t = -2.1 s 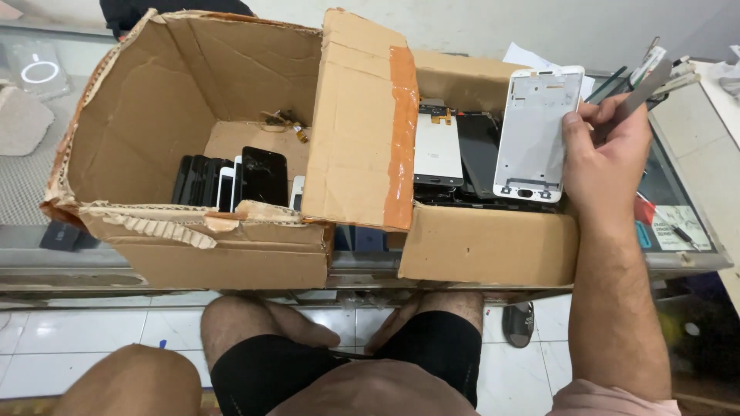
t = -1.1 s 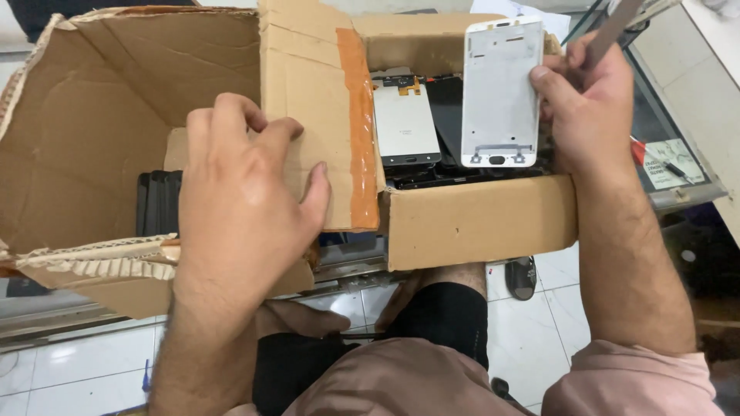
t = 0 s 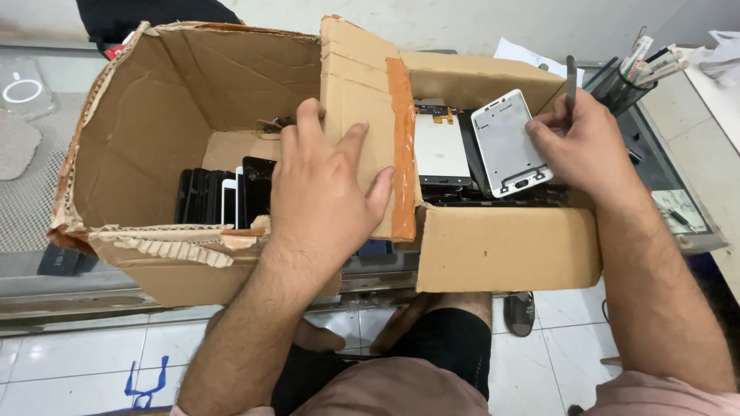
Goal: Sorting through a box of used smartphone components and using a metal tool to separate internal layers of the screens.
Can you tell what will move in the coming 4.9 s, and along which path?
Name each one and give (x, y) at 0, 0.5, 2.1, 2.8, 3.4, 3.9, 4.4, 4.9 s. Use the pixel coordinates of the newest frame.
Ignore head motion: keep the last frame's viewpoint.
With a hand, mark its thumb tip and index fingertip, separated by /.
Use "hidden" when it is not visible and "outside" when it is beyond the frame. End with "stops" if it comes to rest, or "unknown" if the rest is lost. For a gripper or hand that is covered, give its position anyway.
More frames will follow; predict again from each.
white phone screen frame: (510, 144) (492, 173) stops
flat metal pry tool: (571, 86) (578, 163) (532, 204) (522, 195) (429, 128) (360, 106) (369, 97) (432, 53)
black phone screen assembly: (258, 188) (258, 188) (258, 188) (267, 176) (273, 168) (291, 173) (276, 154) (351, 67)
left hand: (390, 172)/(358, 124) (285, 159)/(268, 127) (236, 172)/(223, 168) (267, 178)/(268, 163) (280, 154)/(272, 139) (282, 159)/(275, 148) (271, 119)/(267, 115) (386, 123)/(377, 132)
right hand: (537, 126)/(562, 126) (561, 163)/(552, 170) (534, 197)/(536, 228) (524, 205)/(531, 206) (435, 142)/(479, 146) (371, 111)/(364, 95) (363, 102)/(358, 97) (427, 17)/(420, 97)

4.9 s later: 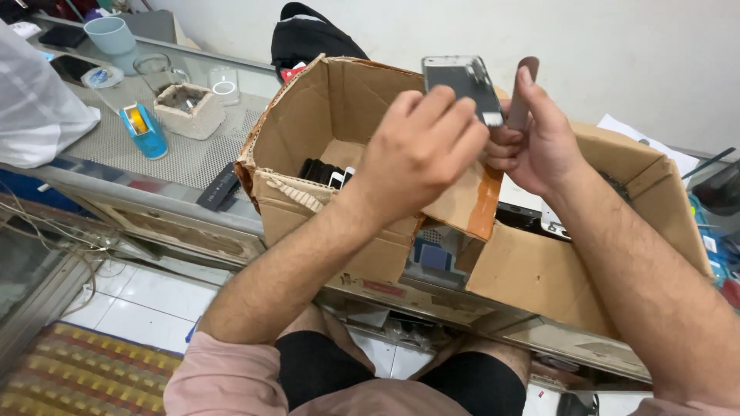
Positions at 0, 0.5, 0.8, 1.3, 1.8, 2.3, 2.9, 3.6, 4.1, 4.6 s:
flat metal pry tool: (521, 94) (532, 87) (557, 71) (573, 71) (620, 42) (580, 87) (528, 130) (528, 139) (523, 144) (521, 147)
black phone screen assembly: (461, 90) (483, 78) (478, 80) (466, 98) (503, 72) (501, 105) (513, 104) (522, 110) (515, 117) (515, 118)
left hand: (476, 128)/(468, 134) (455, 94)/(442, 62) (450, 83)/(456, 88) (471, 43)/(462, 48) (505, 55)/(494, 52) (506, 101)/(516, 80) (515, 102)/(515, 92) (511, 112)/(526, 98) (505, 119)/(511, 111) (502, 122)/(505, 112)
right hand: (523, 68)/(506, 124) (489, 103)/(520, 121) (528, 106)/(534, 97) (518, 94)/(512, 91) (592, 47)/(601, 56) (560, 96)/(549, 90) (501, 141)/(511, 142) (501, 144)/(508, 145) (497, 151)/(508, 151) (493, 154)/(506, 155)

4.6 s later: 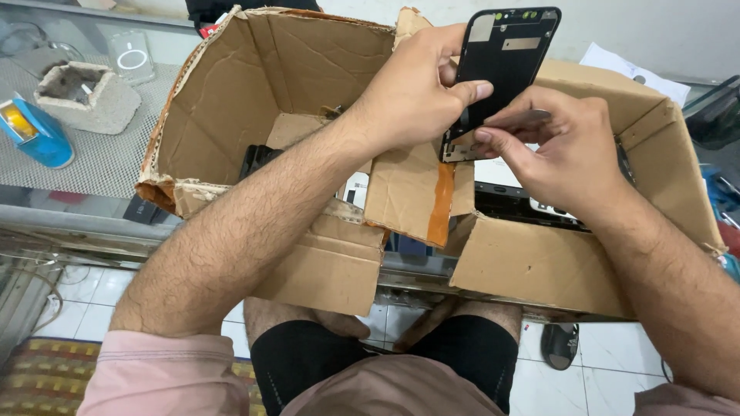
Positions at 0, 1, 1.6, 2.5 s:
flat metal pry tool: (510, 122) (499, 125) (374, 288) (515, 120)
left hand: (484, 88)/(488, 76) (483, 84)/(493, 70) (487, 86)/(502, 61) (481, 85)/(473, 73)
right hand: (474, 133)/(491, 134) (481, 128)/(488, 130) (378, 301)/(402, 244) (482, 132)/(492, 128)

